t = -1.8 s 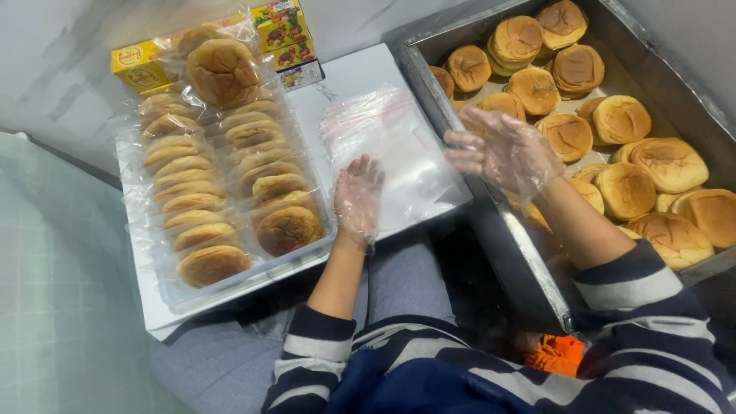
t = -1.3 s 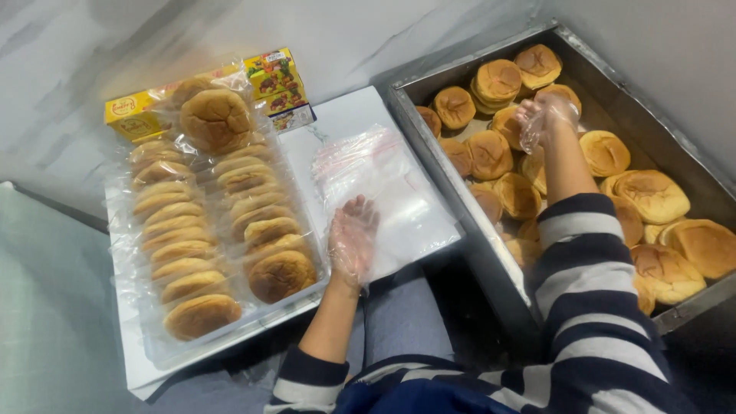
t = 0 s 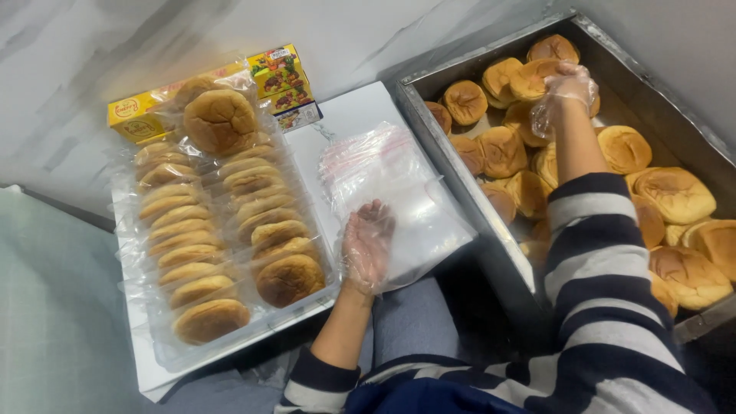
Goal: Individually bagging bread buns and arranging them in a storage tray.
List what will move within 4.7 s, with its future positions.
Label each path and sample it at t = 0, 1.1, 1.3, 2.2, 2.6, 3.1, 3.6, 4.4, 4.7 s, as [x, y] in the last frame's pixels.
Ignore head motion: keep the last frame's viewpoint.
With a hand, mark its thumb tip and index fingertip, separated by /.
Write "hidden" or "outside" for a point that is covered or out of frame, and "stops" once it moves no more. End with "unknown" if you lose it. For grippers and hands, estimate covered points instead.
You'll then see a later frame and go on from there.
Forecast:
golden bread bun: [536, 78] [458, 216] [451, 226] [407, 207] [434, 214] [425, 227] [416, 230] [418, 231] [423, 239]
clear plastic bag: [412, 230] [431, 239] [436, 243] [414, 205] [429, 207] [424, 213] [417, 216] [417, 229] [421, 238]
left hand: [352, 213]/[366, 207] [363, 210]/[390, 202] [380, 217]/[406, 209] [373, 207]/[382, 198] [404, 219]/[407, 207] [376, 205]/[379, 202] [372, 207]/[373, 203] [375, 211]/[375, 215] [373, 212]/[375, 215]
right hand: [553, 84]/[558, 69] [485, 200]/[482, 185] [484, 212]/[476, 196] [468, 201]/[461, 208] [477, 193]/[485, 194] [473, 203]/[476, 206] [463, 206]/[462, 197] [464, 212]/[463, 216] [470, 213]/[468, 219]

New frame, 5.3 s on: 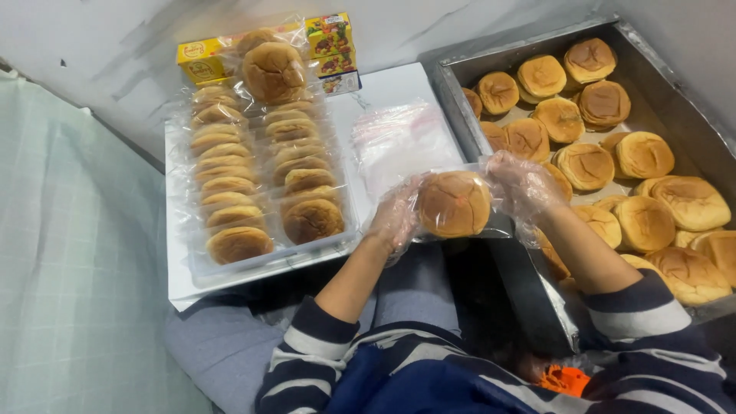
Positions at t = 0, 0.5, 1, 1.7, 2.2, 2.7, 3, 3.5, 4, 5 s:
golden bread bun: [453, 204] [291, 92] [276, 72] [277, 81] [283, 87] stops
clear plastic bag: [451, 204] [288, 88] [274, 67] [277, 77] [283, 85] stops
left hand: [418, 174]/[425, 178] [254, 54]/[270, 54] [248, 48]/[250, 62] [236, 81]/[232, 89] [244, 69]/[216, 55] [425, 192]/[422, 174] [430, 208]/[427, 185] [432, 210]/[423, 181] [422, 182]/[415, 181] [416, 170]/[415, 164]
right hand: [490, 164]/[492, 170] [507, 149]/[496, 148] [503, 150]/[491, 152] [488, 157]/[479, 158] [481, 158]/[476, 157] [495, 157]/[472, 162] [497, 158]/[471, 164] [492, 162]/[469, 167] [494, 159]/[471, 164] [483, 163]/[463, 166]

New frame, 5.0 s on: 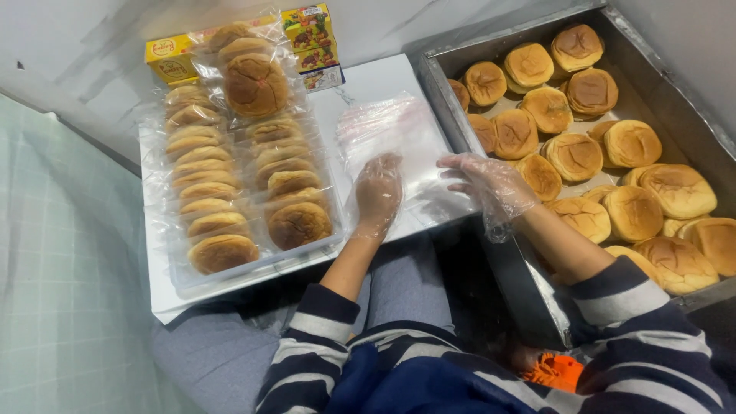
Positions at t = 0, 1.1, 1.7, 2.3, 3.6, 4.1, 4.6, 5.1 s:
clear plastic bag: [400, 155] [426, 170] [423, 172] [431, 181] [434, 203] [419, 190] [421, 180] [424, 176]
left hand: [400, 166]/[399, 160] [394, 160]/[403, 145] [391, 175]/[403, 162] [420, 202]/[414, 157] [380, 158]/[402, 155] [365, 165]/[383, 161] [370, 164]/[382, 160] [371, 161]/[385, 154]
right hand: [467, 156]/[447, 160] [482, 161]/[492, 154] [488, 147]/[480, 156] [500, 140]/[452, 149] [483, 156]/[433, 170] [503, 142]/[448, 153] [621, 50]/[597, 62] [594, 48]/[587, 65]

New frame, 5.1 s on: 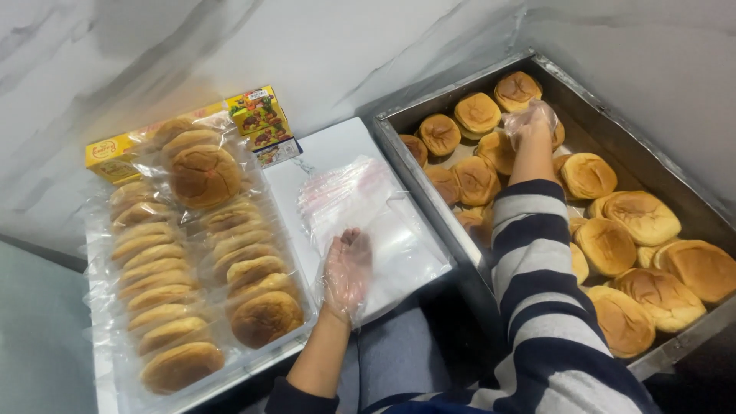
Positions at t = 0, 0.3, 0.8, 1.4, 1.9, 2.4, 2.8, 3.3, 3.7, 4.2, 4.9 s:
browned bread bun: [517, 90] [517, 90] [514, 80] [518, 93] [506, 165] [493, 157] [437, 216] [424, 248] [391, 227] [394, 233] [380, 241]
clear plastic bag: [388, 251] [388, 250] [388, 261] [393, 269] [397, 281] [391, 254] [397, 251] [414, 260] [395, 236] [397, 232] [381, 242]
left hand: [332, 241]/[345, 232] [334, 236]/[346, 229] [342, 232]/[351, 227] [339, 248]/[350, 245] [333, 257]/[350, 252] [324, 237]/[344, 230] [321, 229]/[341, 204] [372, 236]/[393, 229] [363, 231]/[377, 225] [337, 228]/[352, 215] [340, 234]/[345, 230]
right hand: [531, 97]/[528, 110] [516, 83]/[524, 95] [518, 82]/[514, 87] [534, 106]/[536, 98] [511, 180]/[523, 167] [512, 162]/[519, 154] [462, 212]/[453, 196] [444, 235]/[433, 218] [461, 194]/[446, 189] [444, 210]/[448, 207] [422, 226]/[426, 223]

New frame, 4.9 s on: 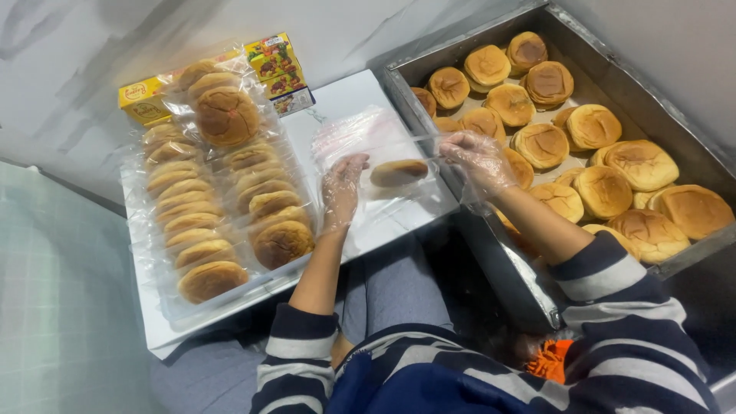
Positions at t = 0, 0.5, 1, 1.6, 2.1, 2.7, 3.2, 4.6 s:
browned bread bun: [399, 174] [399, 174] [402, 173] [400, 173] [421, 183] [425, 187] [243, 133] [225, 144]
clear plastic bag: [401, 167] [399, 170] [400, 173] [400, 177] [419, 185] [422, 190] [238, 132] [224, 143]
left hand: [362, 159]/[367, 157] [350, 163]/[340, 160] [354, 169]/[359, 164] [360, 169]/[358, 168] [362, 168]/[367, 171] [372, 175]/[387, 166] [174, 130]/[193, 115] [336, 181]/[329, 167]
right hand: [441, 149]/[445, 147] [436, 146]/[446, 143] [438, 157]/[433, 145] [441, 155]/[440, 149] [455, 137]/[448, 142] [459, 138]/[460, 147] [437, 150]/[439, 139] [466, 25]/[460, 33]

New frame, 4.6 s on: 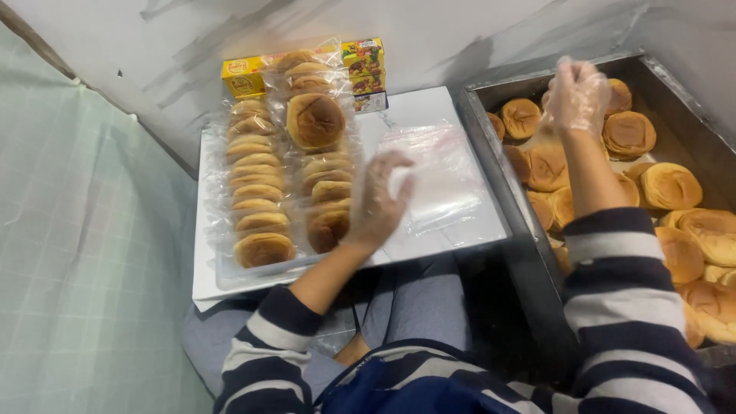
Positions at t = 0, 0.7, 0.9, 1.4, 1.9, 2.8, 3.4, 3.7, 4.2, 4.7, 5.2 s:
clear plastic bag: [435, 178] [435, 178] [435, 178] [435, 178] [441, 174] [461, 175] [457, 197] [460, 202] [458, 206] [456, 211] [445, 221]
left hand: [413, 177]/[411, 164] [533, 245]/[527, 230] [526, 252]/[524, 251] [549, 262]/[544, 260] [443, 223]/[440, 202] [433, 195]/[441, 194] [399, 194]/[408, 161] [422, 194]/[435, 180] [421, 195]/[436, 183] [404, 186]/[424, 178] [403, 179]/[428, 172]
right hand: [563, 61]/[555, 68] [574, 83]/[556, 93] [551, 92]/[568, 95] [509, 88]/[501, 97] [474, 177]/[474, 177] [528, 90]/[483, 132] [482, 139]/[487, 134] [490, 165]/[501, 162] [489, 175]/[485, 169] [500, 146]/[461, 177] [491, 176]/[452, 182]

